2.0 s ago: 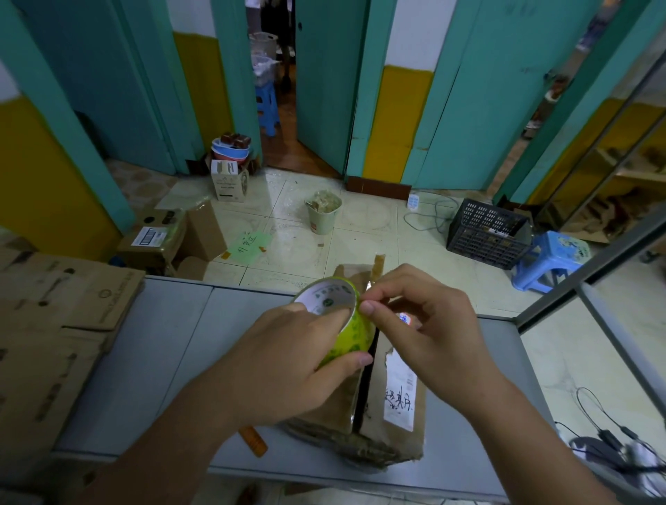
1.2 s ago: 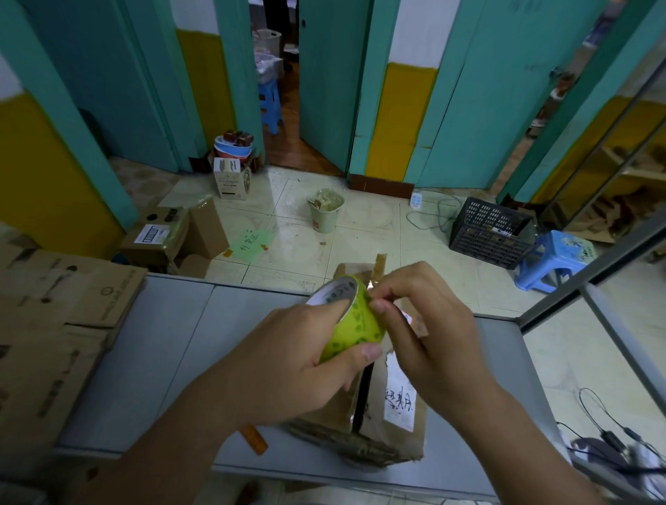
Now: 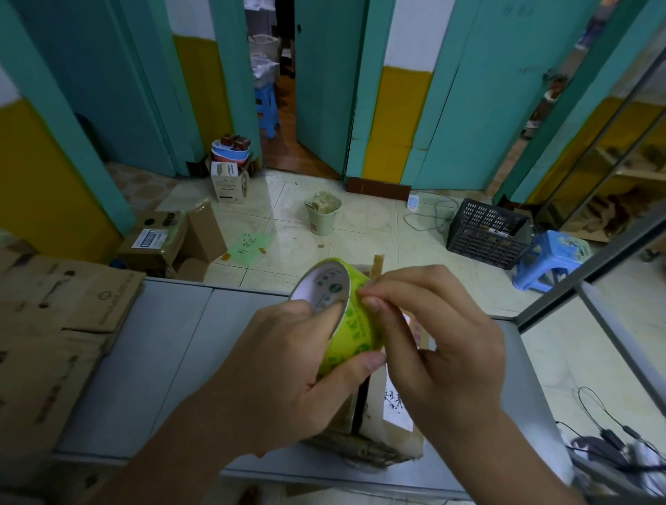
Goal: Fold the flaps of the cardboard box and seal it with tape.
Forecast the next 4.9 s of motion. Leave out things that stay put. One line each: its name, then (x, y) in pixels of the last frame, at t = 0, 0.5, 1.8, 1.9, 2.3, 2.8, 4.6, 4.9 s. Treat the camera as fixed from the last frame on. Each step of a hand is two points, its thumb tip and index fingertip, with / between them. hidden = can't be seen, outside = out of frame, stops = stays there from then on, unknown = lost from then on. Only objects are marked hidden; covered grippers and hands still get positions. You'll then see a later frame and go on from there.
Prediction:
yellow-green tape roll: (335, 312) (337, 320) (331, 307) (331, 310) (319, 338) (315, 349) stops
left hand: (382, 342)/(346, 363) (377, 348)/(350, 374) (368, 335)/(343, 352) (361, 332)/(345, 352) (317, 254)/(299, 333) (334, 273)/(285, 341) (346, 271)/(318, 307) (336, 279)/(301, 312)
right hand: (382, 293)/(369, 293) (384, 299)/(370, 303) (371, 297)/(356, 279) (370, 300)/(356, 273) (370, 297)/(352, 293) (368, 293)/(352, 300) (374, 290)/(358, 291) (378, 299)/(361, 296)

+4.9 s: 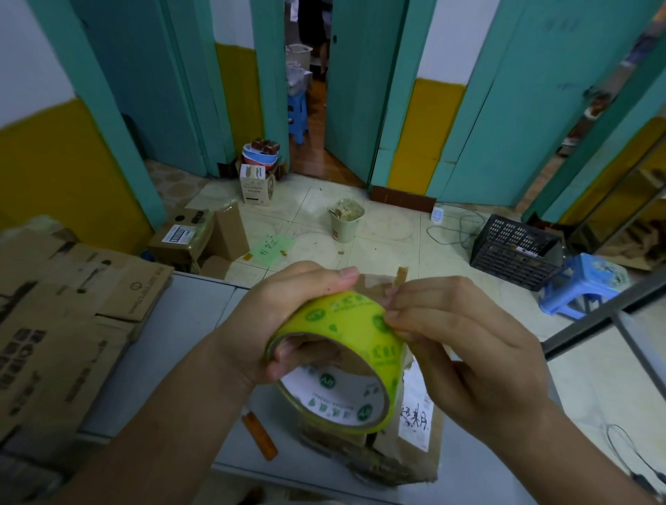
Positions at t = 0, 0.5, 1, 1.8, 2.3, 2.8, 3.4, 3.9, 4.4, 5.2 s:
yellow-green tape roll: (336, 360) (330, 376) (365, 318) (349, 303) (357, 298) (356, 289) (362, 290) (351, 289) (354, 299) (357, 291)
left hand: (367, 290)/(326, 319) (368, 302)/(325, 331) (362, 301)/(330, 349) (375, 309)/(334, 348) (396, 339)/(356, 330) (389, 325)/(338, 340) (398, 325)/(350, 327) (389, 325)/(376, 287) (384, 331)/(375, 317) (385, 322)/(379, 323)
right hand: (407, 313)/(390, 309) (400, 323)/(378, 315) (406, 288)/(392, 284) (397, 304)/(391, 304) (412, 303)/(403, 296) (415, 296)/(407, 294) (412, 292)/(403, 289) (401, 303)/(397, 283) (409, 301)/(404, 295) (418, 290)/(411, 285)

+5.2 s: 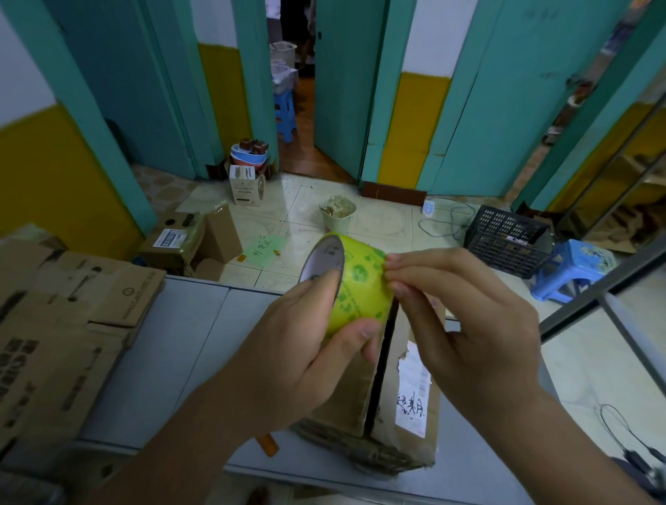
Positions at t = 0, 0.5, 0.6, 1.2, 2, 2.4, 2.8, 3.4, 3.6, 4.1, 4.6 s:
yellow-green tape roll: (346, 283) (345, 292) (345, 293) (352, 303) (350, 284) (347, 284) (345, 282) (340, 280) (342, 280) (340, 283) (342, 298)
left hand: (374, 311)/(369, 313) (367, 313)/(365, 328) (365, 315)/(363, 332) (370, 322)/(373, 337) (374, 313)/(362, 339) (375, 318)/(355, 339) (378, 322)/(354, 338) (370, 307)/(351, 328) (374, 308)/(356, 322) (387, 314)/(357, 298) (375, 312)/(358, 302)
right hand: (405, 279)/(398, 275) (400, 289)/(395, 286) (403, 291)/(397, 288) (408, 296)/(401, 301) (412, 293)/(406, 282) (400, 298)/(400, 290) (395, 287)/(402, 298) (397, 294)/(402, 285) (384, 302)/(411, 269) (390, 290)/(410, 284) (392, 299)/(421, 293)

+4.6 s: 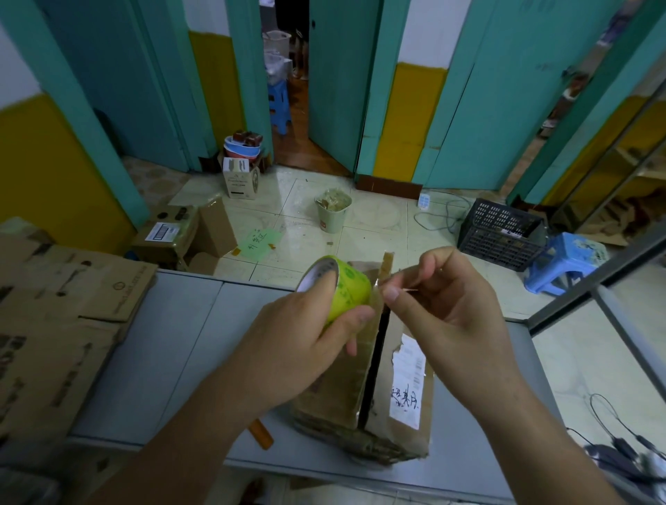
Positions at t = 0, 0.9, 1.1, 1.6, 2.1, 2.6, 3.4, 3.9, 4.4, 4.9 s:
yellow-green tape roll: (335, 291) (330, 290) (337, 299) (351, 297) (346, 307) (366, 304) (341, 299) (378, 319) (358, 331) (347, 344)
left hand: (369, 305)/(352, 294) (367, 308)/(349, 293) (369, 307)/(352, 293) (361, 288)/(363, 261) (350, 287)/(362, 284) (381, 320)/(363, 281) (378, 318)/(373, 336) (386, 320)/(399, 330) (376, 305)/(369, 343) (354, 315)/(328, 356)
right hand: (387, 291)/(416, 285) (380, 287)/(395, 261) (378, 285)/(391, 261) (371, 263)/(394, 231) (356, 311)/(361, 277) (391, 286)/(388, 286) (372, 288)/(369, 298) (415, 251)/(398, 257) (439, 240)/(430, 247) (479, 219)/(476, 223)

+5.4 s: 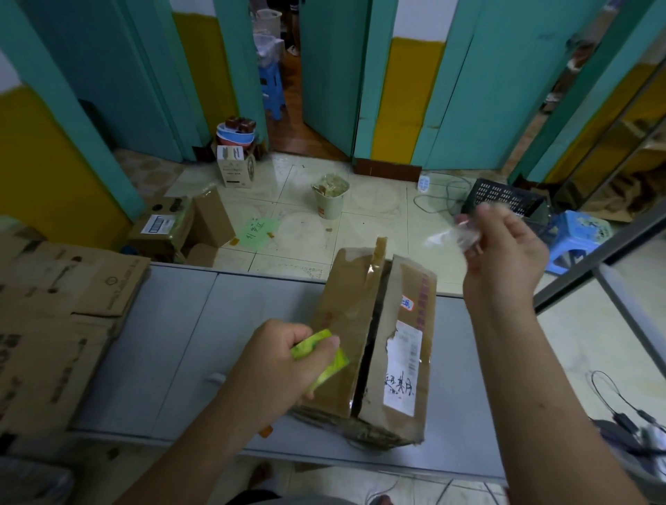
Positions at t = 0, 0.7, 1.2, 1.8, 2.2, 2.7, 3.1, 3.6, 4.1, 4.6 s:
yellow-green tape roll: (319, 357) (320, 402) (344, 452) (288, 317) (285, 304) (286, 302) (266, 311) (278, 297) (281, 290) (245, 291)
cardboard box with white label: (368, 345) (368, 345) (371, 345) (390, 334) stops
left hand: (334, 338)/(307, 374) (335, 354)/(329, 401) (344, 392)/(347, 389) (318, 307)/(313, 299) (321, 288)/(305, 300) (322, 285)/(295, 289) (313, 295)/(268, 303) (303, 275)/(272, 293) (332, 277)/(279, 275) (295, 276)/(246, 271)
right hand: (474, 211)/(476, 211) (438, 204)/(433, 186) (391, 259)/(392, 256) (476, 313)/(484, 310) (483, 324)/(505, 320) (500, 317)/(523, 318) (494, 296)/(510, 297) (495, 293)/(514, 294) (550, 300)/(568, 310) (505, 279)/(516, 283)

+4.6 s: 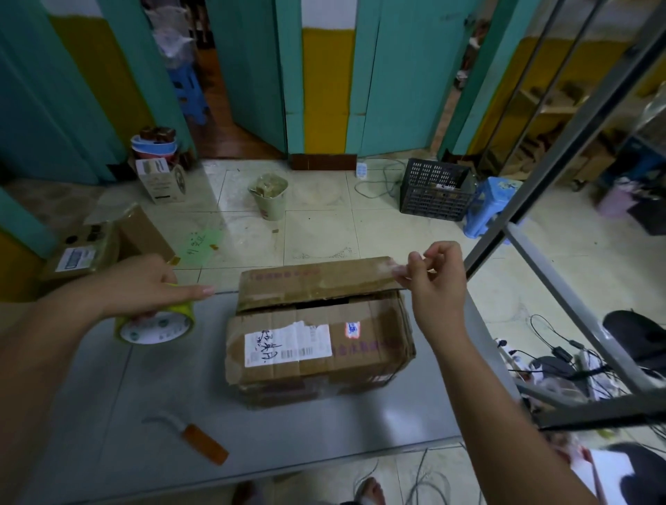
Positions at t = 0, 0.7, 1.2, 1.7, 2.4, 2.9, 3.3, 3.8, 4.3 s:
yellow-green tape roll: (154, 321) (196, 328) (194, 322) (196, 329) (200, 335) (197, 329) (195, 332) (194, 338) (183, 345)
left hand: (212, 293)/(152, 298) (248, 301)/(227, 317) (253, 298)/(236, 311) (251, 307)/(229, 323) (252, 311)/(241, 316) (252, 312)/(234, 321) (251, 312)/(232, 320) (248, 314)/(222, 320) (253, 320)/(203, 327)
right hand: (418, 255)/(426, 257) (423, 287)/(432, 282) (424, 295)/(440, 286) (423, 298)/(437, 293) (410, 303)/(424, 305) (390, 323)/(385, 335) (325, 307)/(321, 275) (320, 326)/(319, 283) (320, 328)/(319, 285)

